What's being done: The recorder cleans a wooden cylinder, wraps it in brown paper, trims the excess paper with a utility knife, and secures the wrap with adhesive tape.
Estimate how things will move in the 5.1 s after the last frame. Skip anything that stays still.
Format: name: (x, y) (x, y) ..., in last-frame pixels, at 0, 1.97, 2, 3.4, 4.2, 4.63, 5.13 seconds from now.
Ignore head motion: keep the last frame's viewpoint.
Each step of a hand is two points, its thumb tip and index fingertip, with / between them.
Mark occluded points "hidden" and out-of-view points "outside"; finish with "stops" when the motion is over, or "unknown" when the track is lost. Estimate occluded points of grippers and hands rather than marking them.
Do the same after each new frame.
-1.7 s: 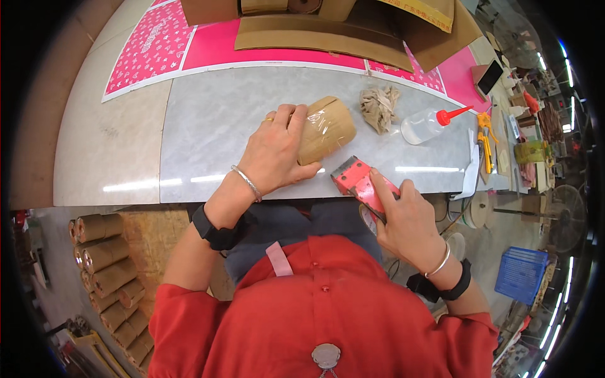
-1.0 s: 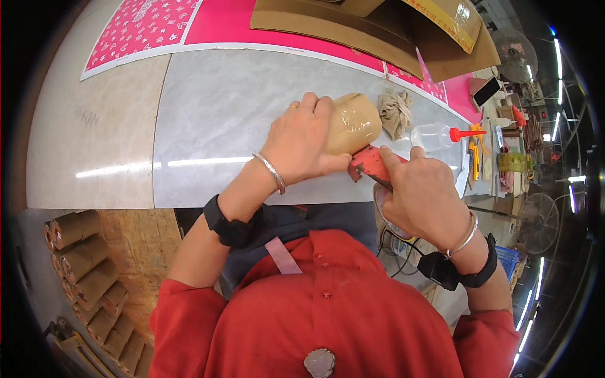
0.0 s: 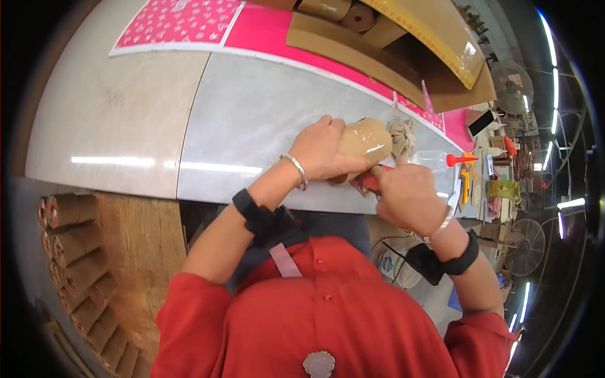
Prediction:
paper-wrapped, taped wooden cylinder: (361, 145) (316, 150) (315, 151) (325, 152) (334, 162) (329, 174) (348, 164)
red tape dispenser with tape roll: (372, 181) (457, 143) stops
clear squeeze bottle with red nozzle: (433, 161) (433, 161) (433, 161) (437, 167) (446, 170) stops
left hand: (360, 162)/(338, 132) (330, 165)/(309, 130) (327, 167)/(307, 131) (336, 166)/(313, 134) (336, 203)/(318, 143) (344, 212)/(321, 140) (346, 203)/(332, 141)
right hand: (383, 200)/(381, 180) (456, 142)/(457, 144) (460, 143)/(461, 144) (429, 166)/(439, 160) (349, 202)/(364, 145) (338, 204)/(350, 150) (341, 190)/(344, 153)

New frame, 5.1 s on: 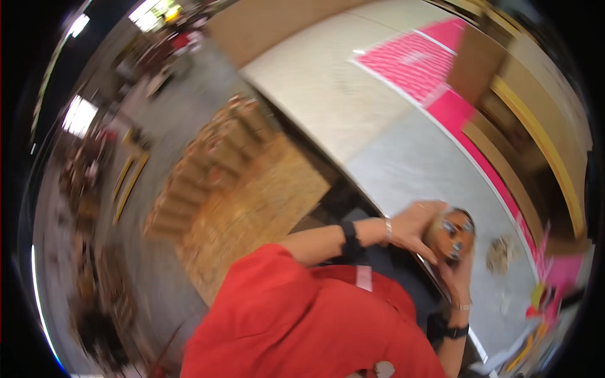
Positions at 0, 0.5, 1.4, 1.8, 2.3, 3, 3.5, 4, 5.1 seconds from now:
paper-wrapped, taped wooden cylinder: (451, 235) (366, 197) (234, 179) (213, 176) hidden hidden hidden hidden hidden
beige cloth rag: (498, 255) (498, 255) (498, 255) (498, 255) (434, 215) (503, 277) (503, 277) (506, 278) (519, 272)
wooden cylinder with metal clips: hidden hidden hidden hidden hidden hidden hidden (519, 206) (467, 252)
brown paper sleeve: hidden hidden hidden hidden hidden hidden hidden (518, 205) (469, 242)
left hand: (429, 261)/(449, 206) (369, 229)/(356, 181) (213, 179)/(211, 177) (220, 189)/(218, 187) (369, 125)/(372, 120) (499, 142)/(492, 119) (524, 164)/(525, 148) (509, 223)/(532, 191) (478, 211)/(471, 226)
right hand: (433, 254)/(454, 228) (429, 244)/(442, 217) (463, 248)/(467, 238) (481, 279)/(486, 272) (420, 246)/(422, 232) (478, 288)/(492, 275) (477, 289)/(489, 277) (481, 286)/(495, 275) (474, 276)/(497, 255)

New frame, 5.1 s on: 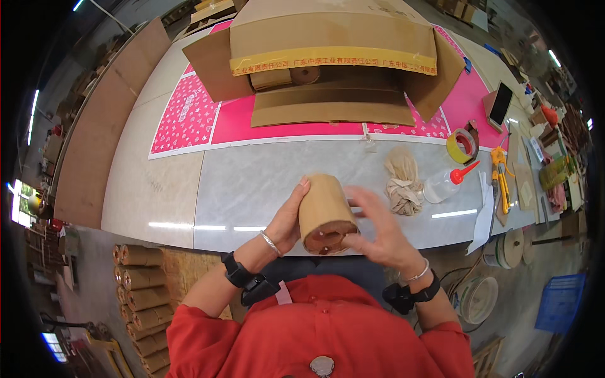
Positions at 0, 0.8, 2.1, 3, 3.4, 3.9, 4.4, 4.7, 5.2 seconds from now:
beige cloth rag: (404, 181) (404, 181) (404, 181) (404, 181) (404, 181) (404, 176) (427, 183) (431, 213) (408, 211)
wooden cylinder with metal clips: (327, 217) (320, 193) (325, 190) stops
brown paper sleeve: (324, 206) (318, 197) (320, 171) (296, 100) (299, 96) (295, 100) stops
left hand: (305, 177)/(324, 186) (300, 189)/(289, 200) (295, 172)/(284, 185) (275, 100)/(275, 110) (280, 83)/(277, 101) (271, 94)/(263, 107) (323, 153)/(322, 147) (408, 221)/(417, 172) (394, 194)/(387, 199)
right hand: (347, 232)/(353, 193) (343, 185)/(352, 191) (355, 174)/(367, 183) (414, 190)/(415, 187) (405, 214)/(414, 193) (398, 211)/(408, 190) (437, 186)/(430, 179) (437, 199)/(418, 197) (419, 193)/(411, 168)

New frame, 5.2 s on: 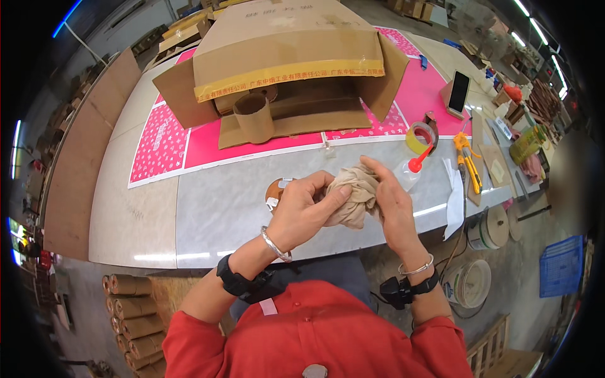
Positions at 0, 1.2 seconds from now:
beige cloth rag: (353, 196) (304, 223)
left hand: (348, 187)/(345, 194) (333, 227)/(340, 204)
right hand: (373, 183)/(365, 163) (349, 235)/(350, 214)

